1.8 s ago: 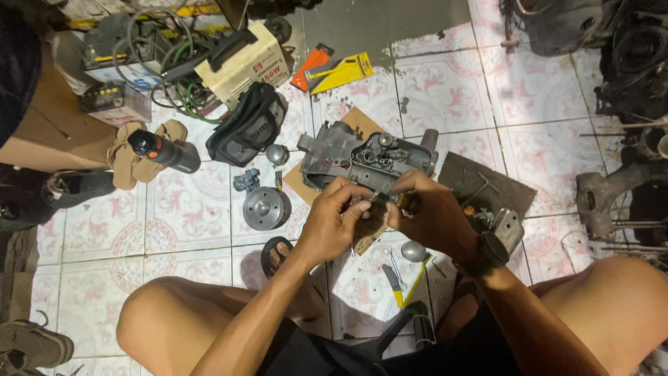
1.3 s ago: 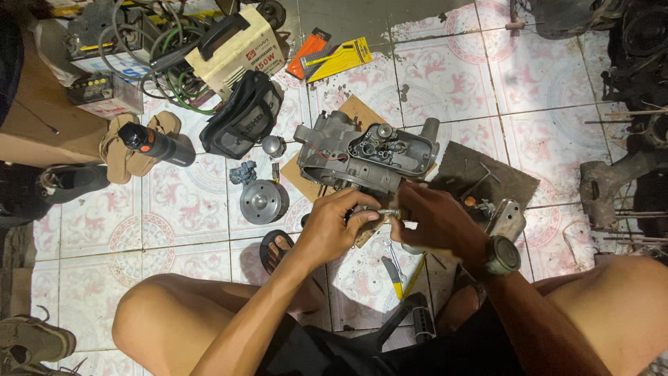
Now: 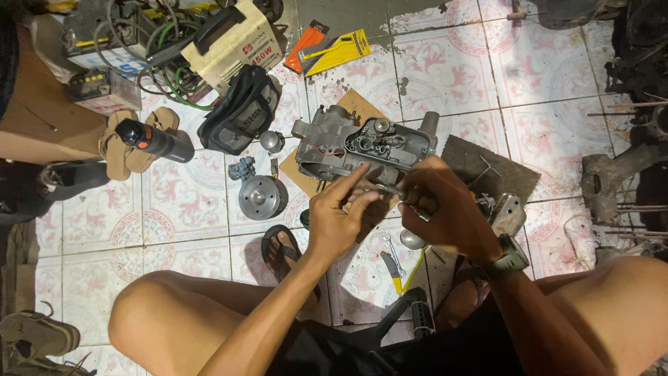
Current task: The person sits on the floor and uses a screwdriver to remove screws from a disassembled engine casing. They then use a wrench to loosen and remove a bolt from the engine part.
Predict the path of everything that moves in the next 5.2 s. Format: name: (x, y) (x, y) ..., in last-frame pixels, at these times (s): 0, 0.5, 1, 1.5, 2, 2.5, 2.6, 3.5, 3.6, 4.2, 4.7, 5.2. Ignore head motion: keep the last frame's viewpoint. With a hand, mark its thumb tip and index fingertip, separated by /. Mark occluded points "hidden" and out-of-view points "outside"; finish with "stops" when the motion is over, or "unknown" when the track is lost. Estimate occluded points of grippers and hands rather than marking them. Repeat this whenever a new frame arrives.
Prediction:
yellow and black screwdriver: (407, 195) (411, 201) (408, 200) (404, 216) (355, 210) (337, 215) (336, 215) (337, 212) (337, 212) (336, 205) (340, 208) (345, 209)
left hand: (376, 194)/(369, 164) (379, 198)/(378, 185) (377, 197)/(380, 193) (376, 213)/(374, 196) (354, 182)/(354, 175) (347, 177)/(343, 171) (345, 178)/(343, 172) (346, 175)/(347, 174) (347, 176)/(347, 175) (338, 172)/(338, 172) (339, 167)/(337, 141) (343, 168)/(338, 144)
right hand: (398, 207)/(400, 184) (405, 206)/(400, 193) (402, 207)/(399, 193) (394, 225)/(389, 212) (350, 209)/(353, 197) (339, 197)/(343, 189) (339, 197)/(342, 188) (336, 197)/(344, 194) (337, 197)/(343, 197) (347, 195)/(335, 198) (347, 195)/(341, 199) (353, 195)/(346, 201)

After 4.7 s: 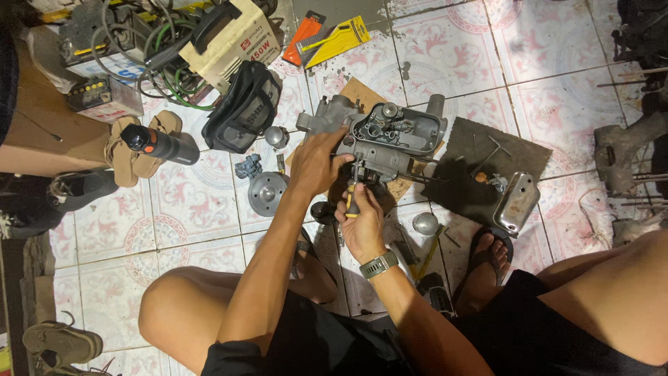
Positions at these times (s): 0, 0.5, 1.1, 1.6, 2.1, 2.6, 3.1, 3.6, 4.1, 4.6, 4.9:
yellow and black screwdriver: (353, 197) (358, 199) (383, 206) stops
grey metal engine casing: (367, 136) (370, 136) (382, 142) stops
left hand: (350, 157)/(346, 130) (353, 157)/(346, 133) (374, 173)/(359, 148) (376, 176)/(360, 151) (363, 172)/(357, 149) stops
right hand: (360, 184)/(353, 188) (365, 184)/(358, 190) (390, 193)/(382, 201) (388, 198)/(380, 206) (389, 197)/(380, 204) (386, 197)/(380, 204) (385, 195)/(384, 202) (394, 192)/(380, 201) stops

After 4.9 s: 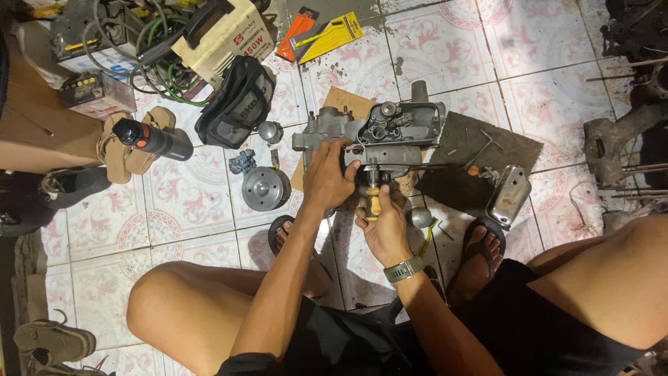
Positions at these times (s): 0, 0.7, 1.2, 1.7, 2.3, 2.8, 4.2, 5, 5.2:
yellow and black screwdriver: (373, 198) (372, 200) (372, 200) (372, 199) (373, 200) (373, 197) (373, 197) (379, 191) (377, 185)
right hand: (384, 184)/(370, 195) (376, 184)/(374, 191) (378, 183)/(375, 191) (379, 180)/(372, 190) (378, 181)/(375, 191) (383, 181)/(374, 192) (384, 182)/(374, 194) (371, 181)/(366, 187) (376, 182)/(365, 192)

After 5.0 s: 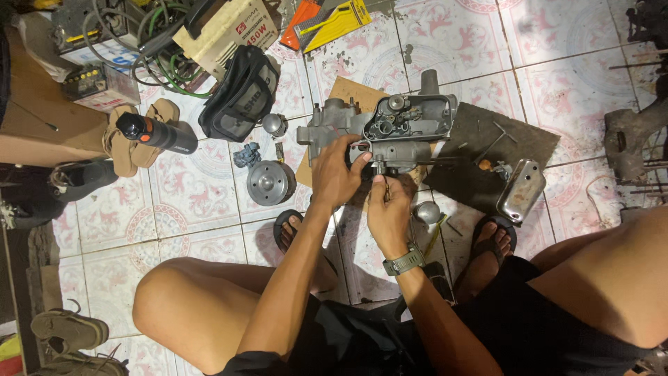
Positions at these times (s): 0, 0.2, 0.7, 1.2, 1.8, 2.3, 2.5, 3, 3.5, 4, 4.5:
yellow and black screwdriver: (384, 188) (382, 182) (378, 190) (397, 209) (461, 206) (521, 195) (519, 188) (520, 188) (504, 168) (442, 166) (438, 165)
left hand: (369, 155)/(360, 138) (368, 155)/(361, 138) (370, 157)/(364, 138) (379, 178)/(379, 194) (439, 201)/(437, 196) (453, 180)/(452, 182) (457, 175)/(457, 172) (463, 191)/(466, 190) (446, 213)/(451, 205) (396, 192)/(397, 176) (391, 184)/(393, 168)
right hand: (376, 178)/(371, 184) (381, 178)/(370, 188) (382, 176)/(370, 184) (391, 205)/(390, 199) (462, 202)/(465, 199) (544, 177)/(538, 182) (537, 173)/(532, 176) (546, 171)/(541, 173) (485, 165)/(494, 143) (423, 185)/(418, 154) (427, 182)/(418, 158)

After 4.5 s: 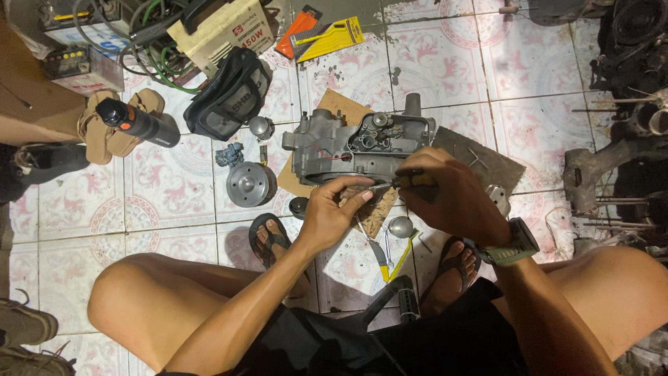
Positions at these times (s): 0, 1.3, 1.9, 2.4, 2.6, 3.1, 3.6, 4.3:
yellow and black screwdriver: (414, 181) (424, 175) (430, 131) (431, 112) (423, 113) (408, 120) (402, 123) (404, 126)
left hand: (369, 194)/(372, 180) (382, 182)/(383, 168) (394, 161)/(389, 135) (396, 140)/(381, 112) (390, 139)/(375, 115) (356, 121)/(360, 118) (367, 110)/(374, 104) (364, 135)/(376, 126)
right hand: (403, 196)/(396, 172) (412, 186)/(409, 167) (410, 144)/(415, 133) (409, 129)/(416, 117) (404, 128)/(411, 115) (393, 136)/(398, 123) (391, 142)/(397, 127) (394, 136)/(399, 112)

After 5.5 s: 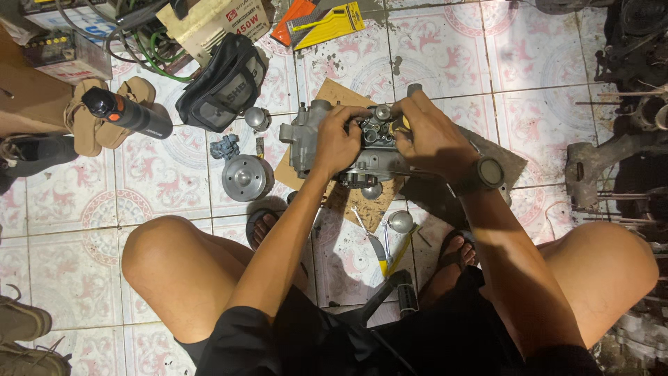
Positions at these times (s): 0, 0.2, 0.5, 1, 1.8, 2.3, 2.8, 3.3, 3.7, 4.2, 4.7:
yellow and black screwdriver: (402, 124) (400, 124) (404, 119) (405, 120) (407, 122) (406, 118) (416, 103) (379, 112) (375, 112) (377, 116) (379, 117)
left hand: (354, 123)/(370, 114) (377, 141)/(382, 122) (379, 142)/(381, 130) (379, 142)/(381, 135) (378, 143)/(380, 136) (381, 142)/(378, 135) (391, 133)/(387, 125) (359, 133)/(362, 129) (359, 134)/(362, 129) (355, 129)/(360, 125) (377, 136)/(378, 108)
right hand: (399, 136)/(396, 114) (397, 136)/(392, 114) (402, 132)/(397, 100) (397, 131)/(398, 100) (400, 133)/(402, 97) (399, 130)/(401, 90) (408, 113)/(413, 78) (375, 122)/(372, 95) (371, 123)/(368, 97) (369, 130)/(373, 103) (359, 120)/(383, 107)

